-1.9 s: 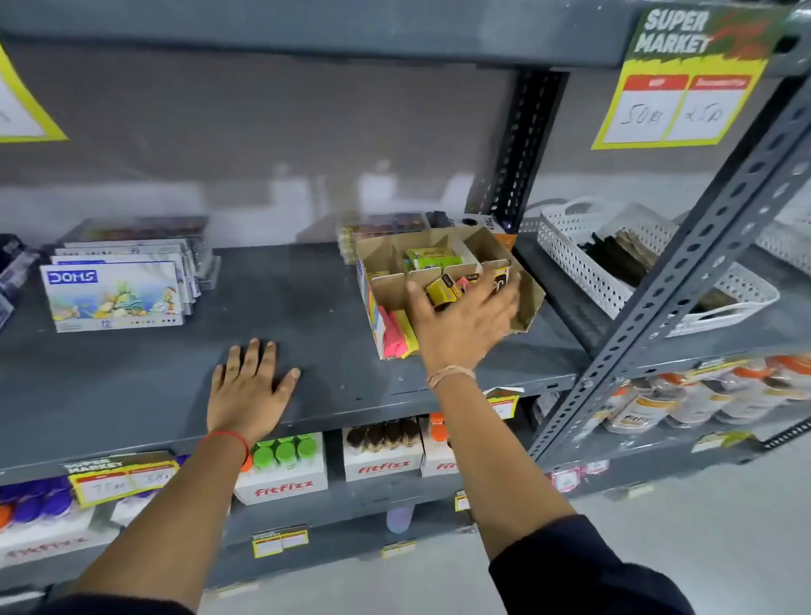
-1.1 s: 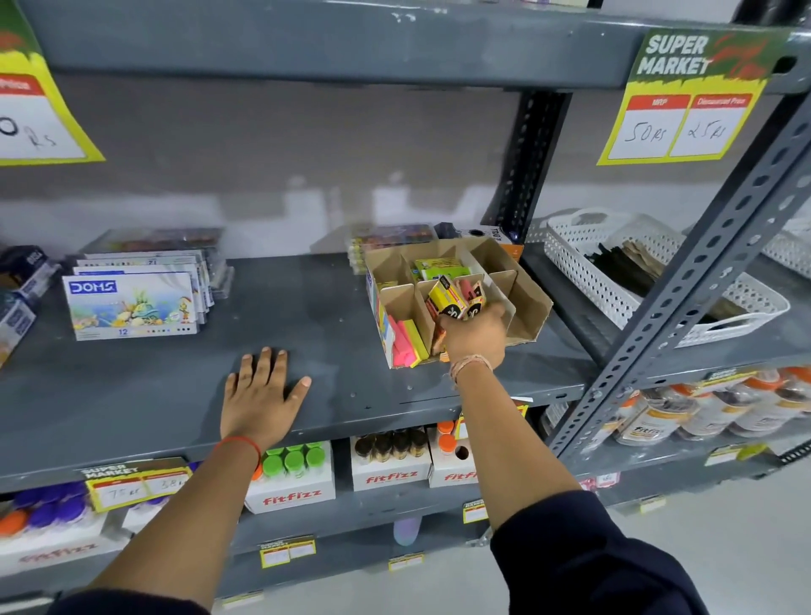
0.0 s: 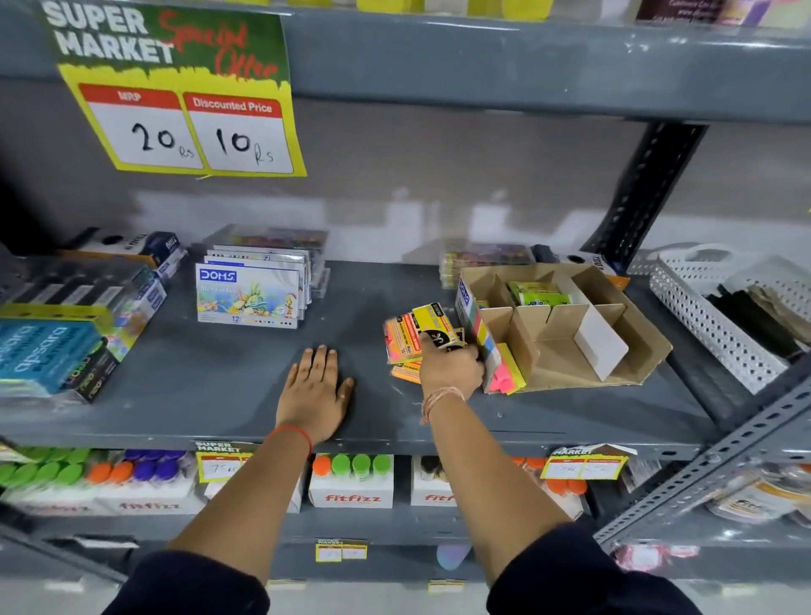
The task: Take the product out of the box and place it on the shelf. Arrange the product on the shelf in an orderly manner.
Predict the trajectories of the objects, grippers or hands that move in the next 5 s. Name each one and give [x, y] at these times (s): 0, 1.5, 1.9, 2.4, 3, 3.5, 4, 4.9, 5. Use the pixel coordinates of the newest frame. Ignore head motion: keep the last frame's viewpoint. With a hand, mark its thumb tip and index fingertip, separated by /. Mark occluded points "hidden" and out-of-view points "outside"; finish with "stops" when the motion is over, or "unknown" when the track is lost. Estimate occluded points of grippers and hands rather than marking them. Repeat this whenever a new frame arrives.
orange sticky note pack: [405, 336] [410, 315] [357, 298] [350, 336] stops
pink sticky note pack: hidden [399, 336] [399, 336] [399, 336] [399, 329] [338, 399] [348, 395] stops
yellow sticky note pack: hidden hidden hidden hidden hidden [416, 335] [409, 338] [407, 395] [407, 395]
left hand: [347, 373]/[330, 343] [330, 370]/[317, 340] [330, 369]/[317, 340] [328, 366]/[309, 338] [321, 367]/[314, 341] [316, 364]/[316, 339] stops
right hand: [423, 330]/[461, 350] [425, 341]/[414, 317] [353, 306]/[354, 296] [349, 355]/[345, 320] [409, 360]/[395, 313] [336, 421]/[338, 379] [414, 358]/[410, 319] [408, 419]/[408, 379] [410, 419]/[408, 379]

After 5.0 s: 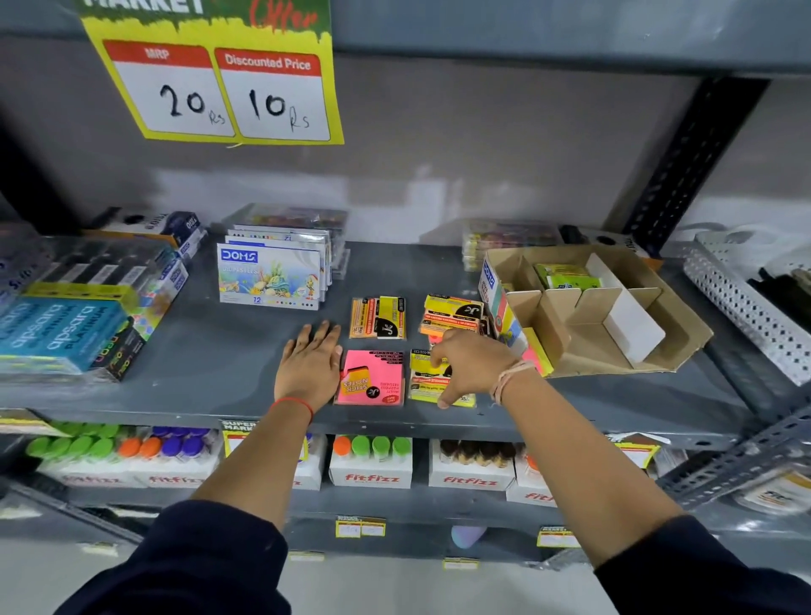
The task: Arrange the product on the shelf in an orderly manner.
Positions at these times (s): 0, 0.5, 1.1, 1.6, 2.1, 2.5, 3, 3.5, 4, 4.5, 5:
orange sticky note pack: [451, 317] [443, 319] [370, 319] stops
pink sticky note pack: hidden [449, 312] [449, 312] [440, 319] [407, 294] [366, 374] [374, 374] stops
yellow sticky note pack: hidden hidden hidden [456, 332] [456, 332] [456, 332] [453, 332] [442, 315] [435, 359] stops
right hand: [435, 403]/[432, 363] [452, 343]/[443, 300] [378, 336]/[369, 302] [473, 345]/[439, 310] [402, 300]/[399, 306] [367, 403]/[369, 364] [477, 341]/[456, 318] [451, 345]/[444, 303] [443, 389]/[437, 347] stops

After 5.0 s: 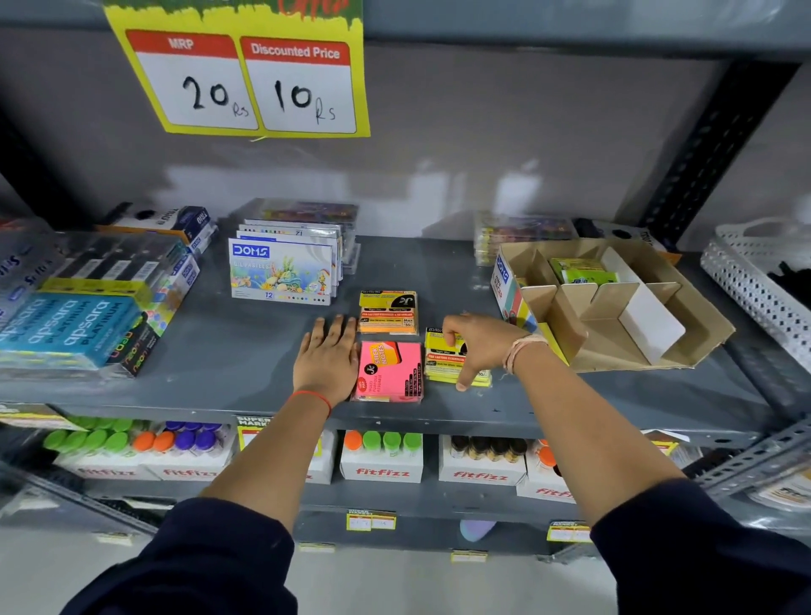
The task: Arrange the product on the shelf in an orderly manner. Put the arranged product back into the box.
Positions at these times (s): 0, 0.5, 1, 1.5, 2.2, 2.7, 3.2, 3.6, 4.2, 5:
orange sticky note pack: [388, 312] [388, 312] [388, 312] [388, 312] [388, 312] [388, 312] [388, 312] [388, 312] [385, 314] [527, 249]
pink sticky note pack: [389, 370] [389, 370] [389, 370] [389, 370] [391, 370] [455, 309] [594, 325] [589, 339] [589, 339] hidden
yellow sticky note pack: [452, 359] [471, 325] [609, 326] [585, 338] [599, 353] [599, 353] [599, 353] hidden hidden hidden
left hand: [354, 339]/[350, 311] [351, 352]/[353, 326] [350, 352]/[351, 326] [352, 351]/[352, 326] [350, 350]/[351, 327] [396, 361]/[387, 341] [398, 364]/[387, 335] [395, 360]/[386, 334] [391, 361]/[383, 337] [427, 357]/[412, 331]
right hand: [455, 390]/[450, 347] [450, 345]/[471, 308] [584, 324]/[620, 305] [576, 335]/[587, 330] [401, 404]/[386, 339] [447, 343]/[464, 293] [578, 320]/[603, 328] [575, 269]/[589, 271] [396, 338]/[384, 287] [514, 273]/[538, 240]

